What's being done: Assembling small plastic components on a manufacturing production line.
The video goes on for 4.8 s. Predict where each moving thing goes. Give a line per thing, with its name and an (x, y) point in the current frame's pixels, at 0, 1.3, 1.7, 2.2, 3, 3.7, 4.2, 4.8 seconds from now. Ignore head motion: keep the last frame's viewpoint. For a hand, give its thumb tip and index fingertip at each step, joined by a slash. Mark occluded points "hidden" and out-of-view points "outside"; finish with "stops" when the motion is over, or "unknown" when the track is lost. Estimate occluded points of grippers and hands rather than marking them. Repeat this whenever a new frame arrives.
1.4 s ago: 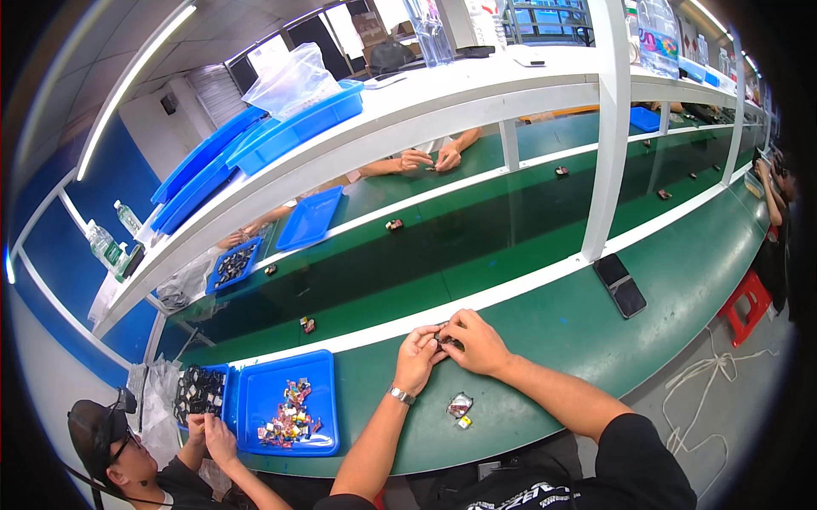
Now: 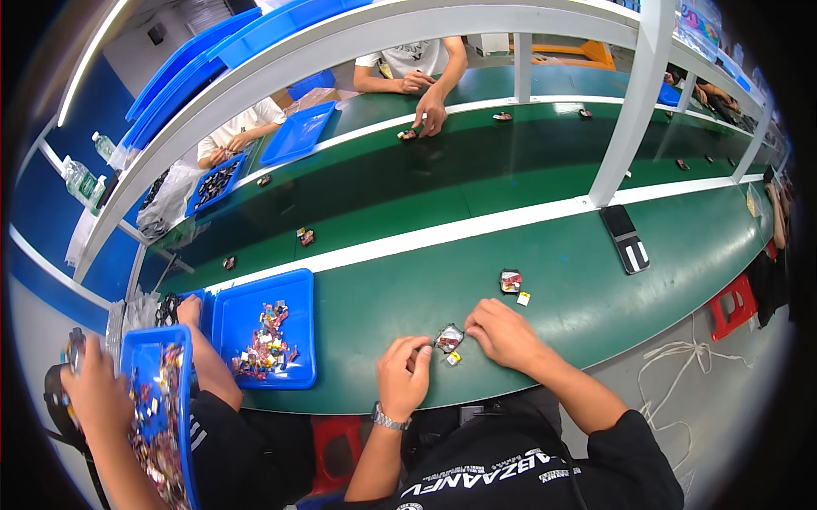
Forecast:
black plastic casing with circuit board and battery: (449, 339) (440, 351) (440, 356) (437, 354) stops
left hand: (430, 349)/(430, 341) (419, 360)/(421, 355) (426, 363)/(429, 358) (428, 364)/(431, 356) (427, 365)/(431, 360) stops
right hand: (470, 333)/(470, 329) (449, 360)/(447, 355) stops

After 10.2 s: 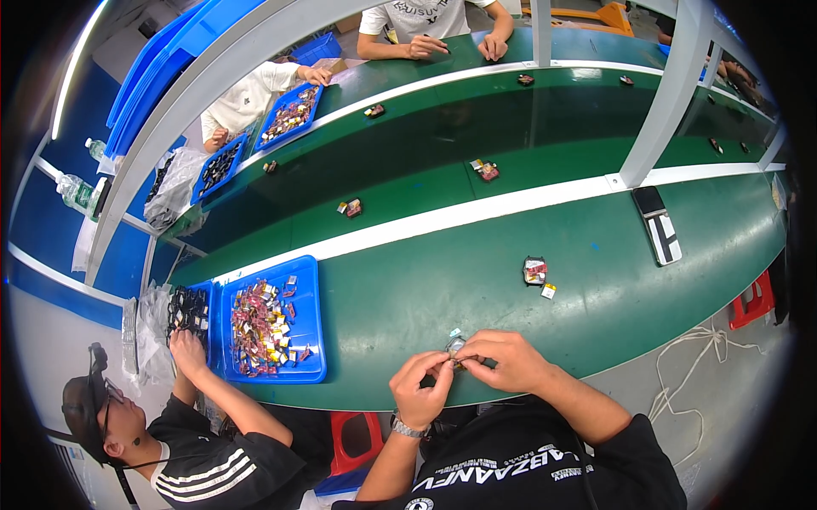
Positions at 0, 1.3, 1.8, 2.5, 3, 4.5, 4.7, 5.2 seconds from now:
black plastic casing with circuit board and battery: (456, 349) (455, 360) (457, 361) (452, 355) (437, 351) (445, 370) stops
black plastic casing with circuit board and battery: (488, 171) (508, 166) (414, 242) (395, 272) stops
black plastic casing with circuit board and battery: (352, 208) (352, 208) (352, 208) (398, 215) (427, 251) stops
left hand: (446, 361)/(445, 356) (446, 357)/(442, 342) (449, 358)/(445, 345) (445, 355)/(444, 337) (431, 355)/(426, 335) (439, 373)/(444, 361) (436, 370)/(443, 359) (439, 374)/(444, 370)
right hand: (468, 363)/(461, 355) (505, 182)/(517, 154) (420, 247)/(413, 223) (407, 220)/(408, 201) (481, 341)/(448, 340) (453, 371)/(455, 365) (455, 376)/(452, 372) (459, 378)/(451, 373)

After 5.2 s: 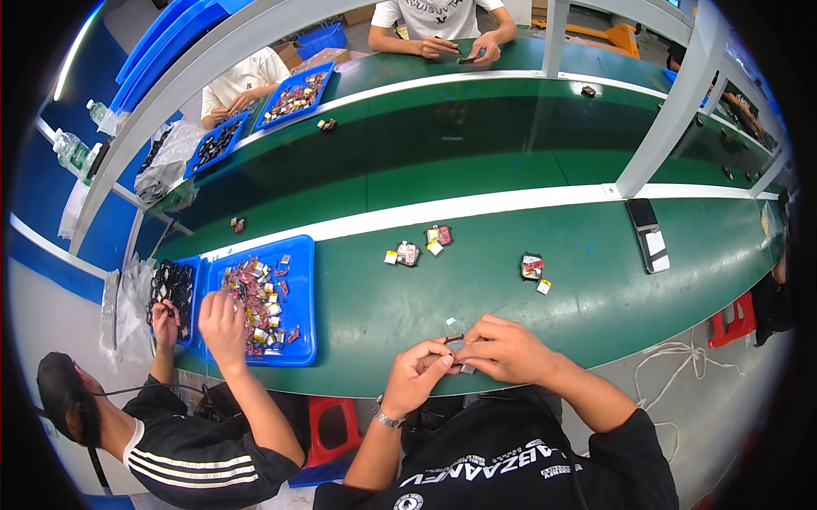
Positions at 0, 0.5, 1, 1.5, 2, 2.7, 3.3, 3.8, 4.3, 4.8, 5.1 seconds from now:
black plastic casing with circuit board and battery: (456, 354) (456, 353) (456, 349) (456, 347) (451, 345) (448, 342) (450, 339) (449, 339) (450, 340) (455, 330) (528, 169)
left hand: (447, 359)/(451, 355) (447, 358)/(451, 353) (442, 355)/(445, 336) (438, 353)/(442, 337) (431, 352)/(432, 338) (428, 353)/(428, 339) (432, 349)/(433, 333) (433, 348)/(434, 331) (434, 347)/(434, 331) (431, 341)/(431, 320) (443, 346)/(445, 326)
right hand: (470, 362)/(463, 356) (467, 365)/(460, 360) (462, 357)/(460, 350) (455, 359)/(450, 348) (450, 360)/(443, 347) (450, 358)/(443, 348) (455, 352)/(453, 343) (458, 352)/(451, 337) (455, 349)/(450, 338) (451, 347)/(452, 325) (527, 173)/(525, 167)

